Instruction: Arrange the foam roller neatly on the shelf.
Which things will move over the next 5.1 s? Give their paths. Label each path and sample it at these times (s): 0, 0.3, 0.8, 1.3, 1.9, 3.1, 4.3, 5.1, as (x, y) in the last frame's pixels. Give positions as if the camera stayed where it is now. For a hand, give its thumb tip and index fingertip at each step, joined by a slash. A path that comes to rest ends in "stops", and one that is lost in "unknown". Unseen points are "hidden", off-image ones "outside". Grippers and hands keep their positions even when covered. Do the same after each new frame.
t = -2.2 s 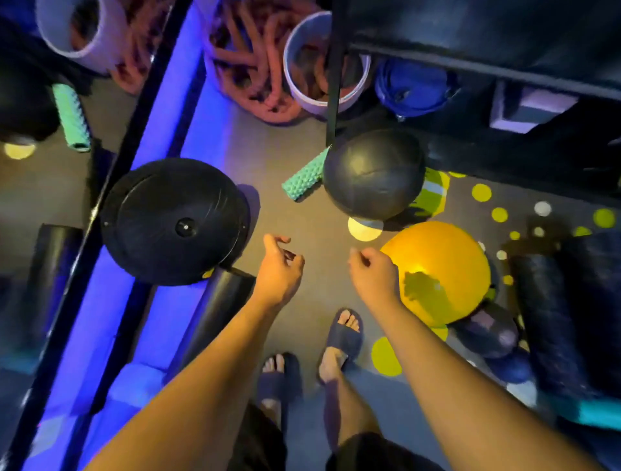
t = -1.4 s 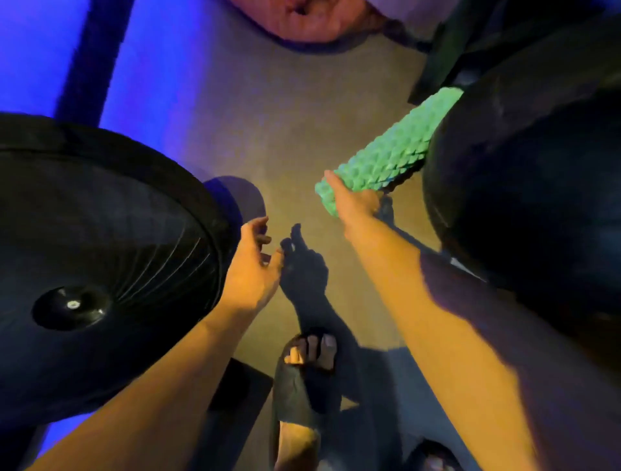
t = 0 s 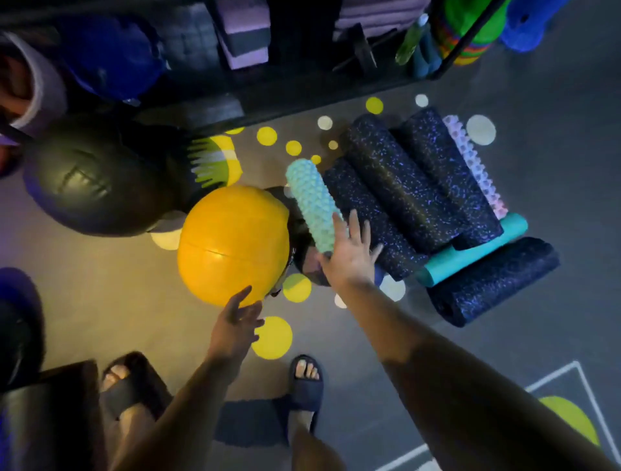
small mint knobby roller: (316, 205) (348, 219) stops
plain black foam roller: (49, 422) (49, 422) (49, 422) (58, 446) outside (546, 207) (492, 162) (492, 162)
left hand: (259, 303)/(252, 287) (163, 384)/(162, 368) outside outside outside (597, 174)/(539, 186) outside outside
right hand: (324, 254)/(339, 218) (227, 350)/(215, 328) outside outside outside (616, 249)/(598, 218) outside outside

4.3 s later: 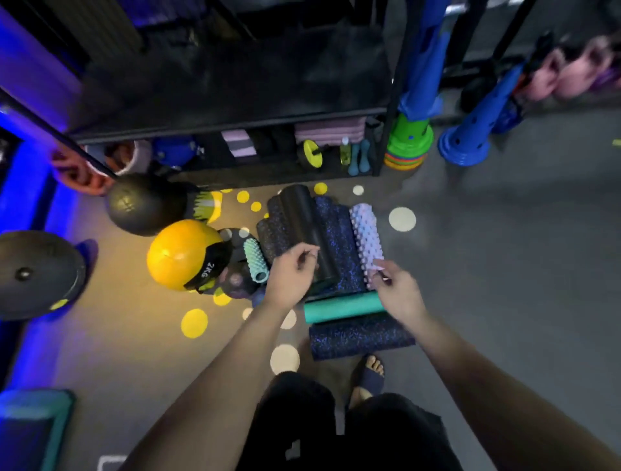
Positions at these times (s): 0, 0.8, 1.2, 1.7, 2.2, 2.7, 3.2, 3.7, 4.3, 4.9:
plain black foam roller: (309, 236) (309, 236) (309, 236) (304, 226) (303, 163) (362, 69) (367, 59) (384, 60) stops
left hand: (316, 253)/(322, 255) (286, 262)/(277, 245) (294, 229)/(281, 236) (308, 251)/(303, 257) (292, 173)/(291, 186) (360, 84)/(351, 81) (366, 81)/(363, 62) (319, 192)/(316, 188) (312, 232)/(313, 236) (318, 223)/(314, 240)
right hand: (373, 276)/(371, 269) (348, 236)/(345, 250) (333, 230)/(343, 232) (302, 265)/(325, 264) (303, 193)/(328, 188) (366, 76)/(375, 84) (380, 64)/(390, 64) (349, 168)/(350, 167) (320, 240)/(341, 236) (325, 231)/(329, 233)

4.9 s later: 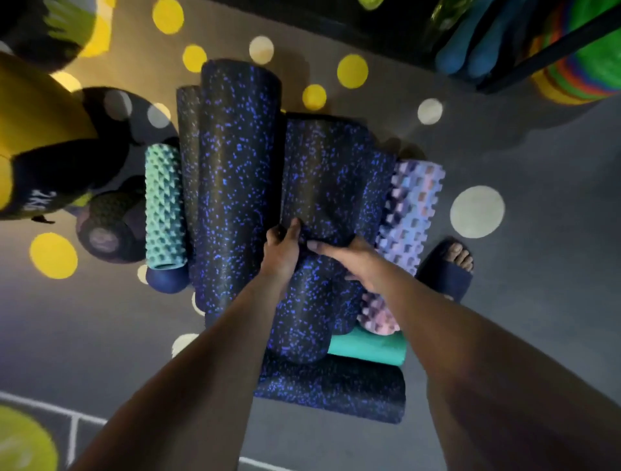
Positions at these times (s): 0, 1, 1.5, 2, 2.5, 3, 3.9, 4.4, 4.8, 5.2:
blue-speckled black foam roller: (238, 185) (238, 185) (238, 185) (238, 185) (238, 185) (247, 197) hidden hidden hidden hidden

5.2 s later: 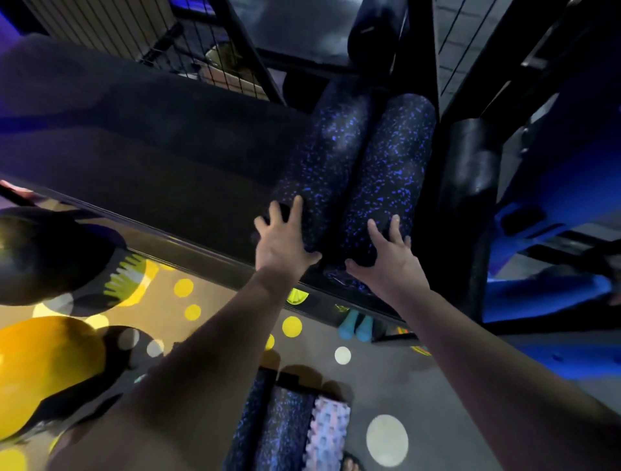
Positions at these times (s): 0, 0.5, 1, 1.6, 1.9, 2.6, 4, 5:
blue-speckled black foam roller: (388, 189) (388, 189) (407, 190) stops
blue-speckled black foam roller: (322, 165) (321, 170) (286, 234) (286, 234) (286, 234) (286, 234) (315, 171) hidden
blue-speckled black foam roller: (238, 434) (238, 434) (238, 434) (225, 442) (210, 451) (143, 417) (255, 157) hidden
left hand: (320, 256)/(296, 195) (325, 256)/(304, 199) (153, 436)/(151, 416) (193, 462)/(194, 458) (181, 465)/(188, 470) (142, 459)/(107, 444) (248, 213)/(195, 179) (222, 439)/(225, 435)
right hand: (344, 261)/(370, 218) (341, 261)/(369, 218) (230, 425)/(246, 400) outside outside (143, 455)/(183, 422) (291, 244)/(285, 201) (269, 434)/(287, 434)

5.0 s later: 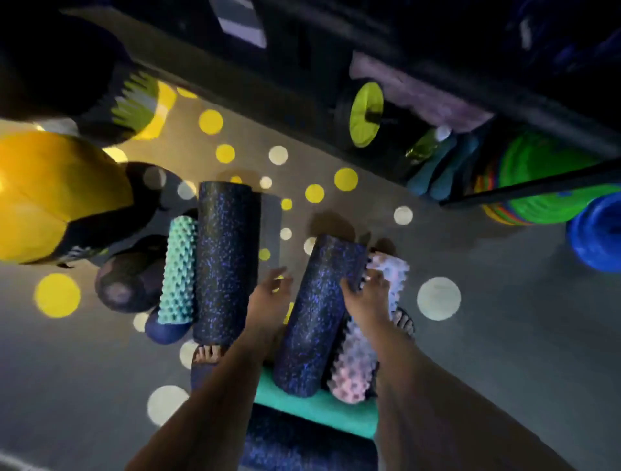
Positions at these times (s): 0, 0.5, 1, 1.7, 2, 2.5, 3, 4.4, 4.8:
blue-speckled black foam roller: (318, 316) (321, 311) hidden outside outside outside outside hidden hidden
left hand: (294, 275)/(293, 273) (306, 306)/(296, 313) unknown
right hand: (343, 277)/(359, 280) (303, 333)/(325, 316) unknown

